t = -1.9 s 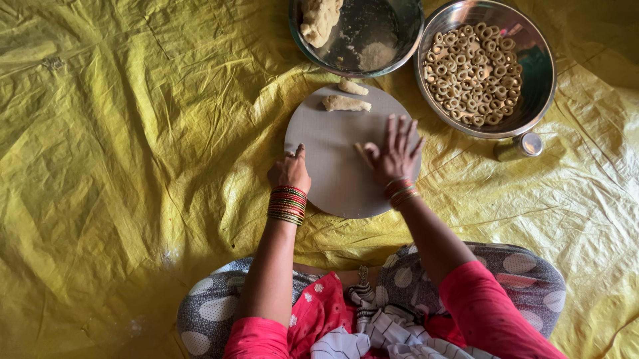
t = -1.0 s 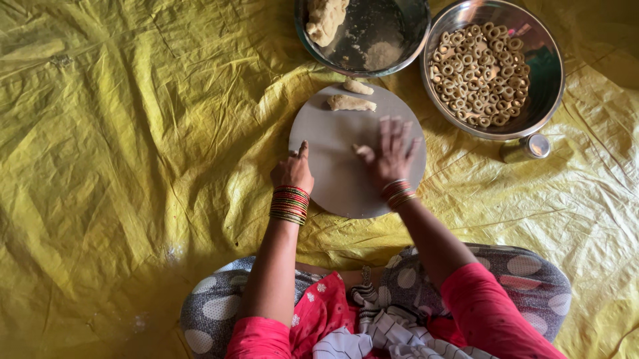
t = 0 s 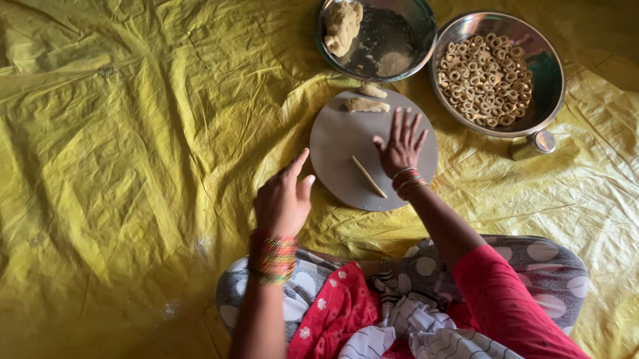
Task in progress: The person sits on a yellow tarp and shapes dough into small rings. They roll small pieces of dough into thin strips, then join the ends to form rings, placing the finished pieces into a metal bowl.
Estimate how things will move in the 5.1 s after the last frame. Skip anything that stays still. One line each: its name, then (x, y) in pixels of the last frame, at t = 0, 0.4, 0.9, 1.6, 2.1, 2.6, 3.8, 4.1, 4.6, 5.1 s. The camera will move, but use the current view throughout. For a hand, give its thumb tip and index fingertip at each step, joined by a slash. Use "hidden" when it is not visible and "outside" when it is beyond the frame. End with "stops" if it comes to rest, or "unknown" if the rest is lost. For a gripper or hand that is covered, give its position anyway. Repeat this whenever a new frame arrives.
thin dough strip: (369, 177) (373, 172) (376, 167) (382, 159) (386, 154) hidden (377, 171) (370, 179) (371, 178) (370, 170)
left hand: (311, 178)/(304, 148) (310, 151)/(304, 138) (315, 152)/(307, 139) (318, 156)/(309, 141) (318, 156)/(308, 142) (319, 158)/(307, 140) (320, 160)/(309, 143) (323, 162)/(310, 143) (323, 164)/(299, 135) (322, 165)/(299, 137)
right hand: (367, 128)/(400, 96) (334, 159)/(351, 119) (338, 114)/(361, 74) (315, 157)/(320, 116) (378, 91)/(419, 70) (358, 132)/(397, 110) (376, 143)/(411, 116) (339, 203)/(363, 167) (339, 200)/(367, 164) (345, 189)/(376, 158)

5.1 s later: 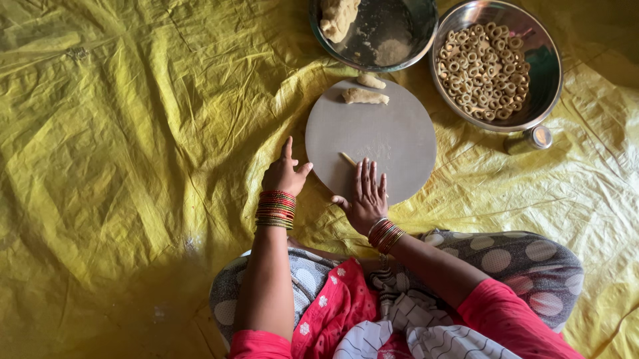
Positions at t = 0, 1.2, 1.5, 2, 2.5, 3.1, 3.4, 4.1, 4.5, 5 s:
thin dough strip: (359, 170) (373, 161) (395, 159) hidden hidden (369, 174) (367, 174) (364, 175) (358, 173) (358, 172)
left hand: (310, 165)/(286, 135) (312, 169)/(291, 140) (313, 169)/(291, 139) (313, 169)/(292, 139) (314, 169)/(293, 140) (314, 169)/(294, 140) (315, 168)/(295, 140) (310, 166)/(302, 149) (344, 176)/(340, 157) (329, 177)/(327, 162)
right hand: (334, 190)/(366, 158) (359, 169)/(396, 144) (452, 105)/(467, 100) (372, 124)/(410, 102) (375, 124)/(416, 109) (385, 94)/(422, 85) (328, 142)/(364, 116) (376, 180)/(381, 173) (364, 174)/(365, 172) (365, 170)/(364, 170)

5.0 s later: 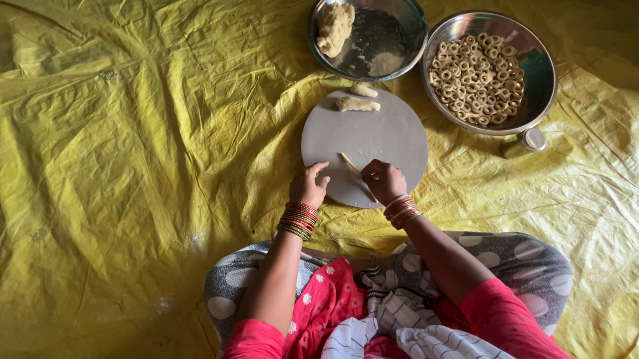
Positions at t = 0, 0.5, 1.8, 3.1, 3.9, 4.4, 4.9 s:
thin dough strip: (357, 173) (361, 171) (346, 188) (353, 191) (364, 160) stops
left hand: (328, 177)/(326, 163) (343, 183)/(351, 180) (341, 177)/(348, 165) (320, 174)/(329, 150) (339, 178)/(334, 157) stops
right hand: (364, 170)/(363, 171) (371, 166)/(368, 168) (344, 187)/(339, 185) (351, 184)/(343, 181) (348, 177)/(345, 165) (347, 177)/(339, 168) (346, 179)/(338, 172)

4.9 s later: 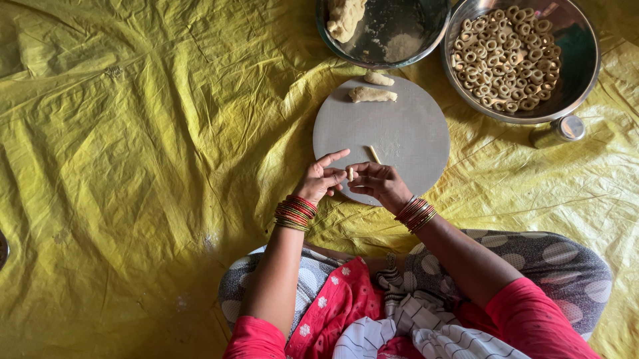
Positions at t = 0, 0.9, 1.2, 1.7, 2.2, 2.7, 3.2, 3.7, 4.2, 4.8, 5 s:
thin dough strip: (375, 156) (375, 156) (375, 156) (375, 156) (375, 156) (375, 156) (375, 156) (375, 156) (375, 156) (372, 161) (354, 180)
left hand: (347, 175)/(346, 153) (344, 171)/(342, 151) (345, 171)/(341, 154) (344, 171)/(339, 155) (343, 171)/(341, 156) (345, 173)/(343, 157) (344, 167)/(343, 157) (338, 166)/(337, 156) (338, 170)/(336, 162) (334, 173)/(333, 160) (337, 175)/(342, 167)
right hand: (358, 179)/(350, 170) (359, 180)/(354, 174) (357, 178)/(353, 174) (360, 174)/(356, 170) (360, 174)/(353, 171) (356, 177)/(350, 174) (356, 180)/(350, 174) (354, 178)/(350, 173) (447, 114)/(451, 105) (374, 166)/(377, 164) (360, 178)/(361, 177)

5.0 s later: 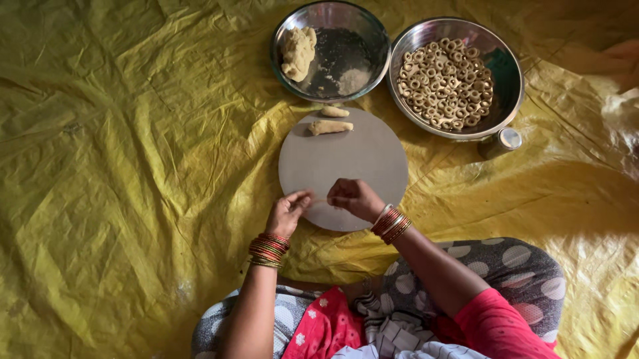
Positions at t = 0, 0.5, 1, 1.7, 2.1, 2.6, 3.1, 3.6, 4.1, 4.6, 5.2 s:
left hand: (309, 199)/(312, 191) (312, 210)/(314, 198) (307, 195)/(303, 179) (313, 196)/(311, 182) (319, 200)/(317, 186) (319, 199)/(315, 182) (320, 201)/(316, 177) (318, 205)/(310, 178) (320, 201)/(313, 176) (324, 206)/(319, 182) (312, 192)/(314, 174)
right hand: (331, 200)/(331, 198) (333, 193)/(329, 187) (319, 206)/(320, 199) (319, 206)/(320, 200) (326, 200)/(324, 192) (327, 201)/(321, 192) (326, 203)/(321, 194) (328, 205)/(320, 198) (340, 187)/(330, 179) (349, 176)/(346, 166) (329, 192)/(317, 192)

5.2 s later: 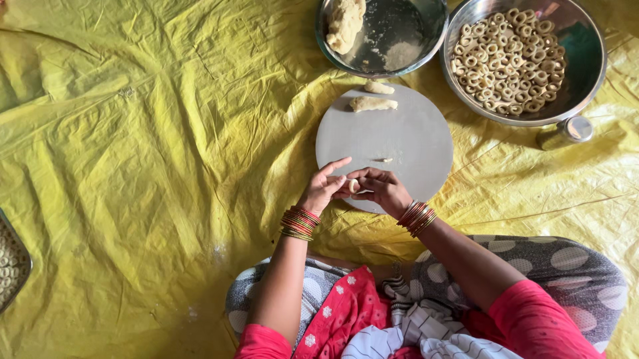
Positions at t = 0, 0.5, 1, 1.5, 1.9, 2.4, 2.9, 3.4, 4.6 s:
small dough lump: (379, 88) (379, 88) (379, 88) (379, 88) (379, 88) (379, 88) (379, 88) (376, 90) (389, 159)
left hand: (345, 177)/(349, 159) (344, 176)/(346, 162) (349, 183)/(342, 157) (347, 180)/(342, 155) (349, 181)/(341, 156) (344, 181)/(339, 166) (341, 185)/(339, 171) (333, 183)/(338, 158) (337, 149)/(325, 134)
right hand: (364, 180)/(351, 178) (363, 181)/(355, 178) (362, 180)/(356, 176) (361, 181)/(354, 176) (357, 186)/(353, 180) (473, 111)/(480, 99) (373, 143)/(380, 128) (365, 89)/(372, 80) (409, 179)/(350, 185)

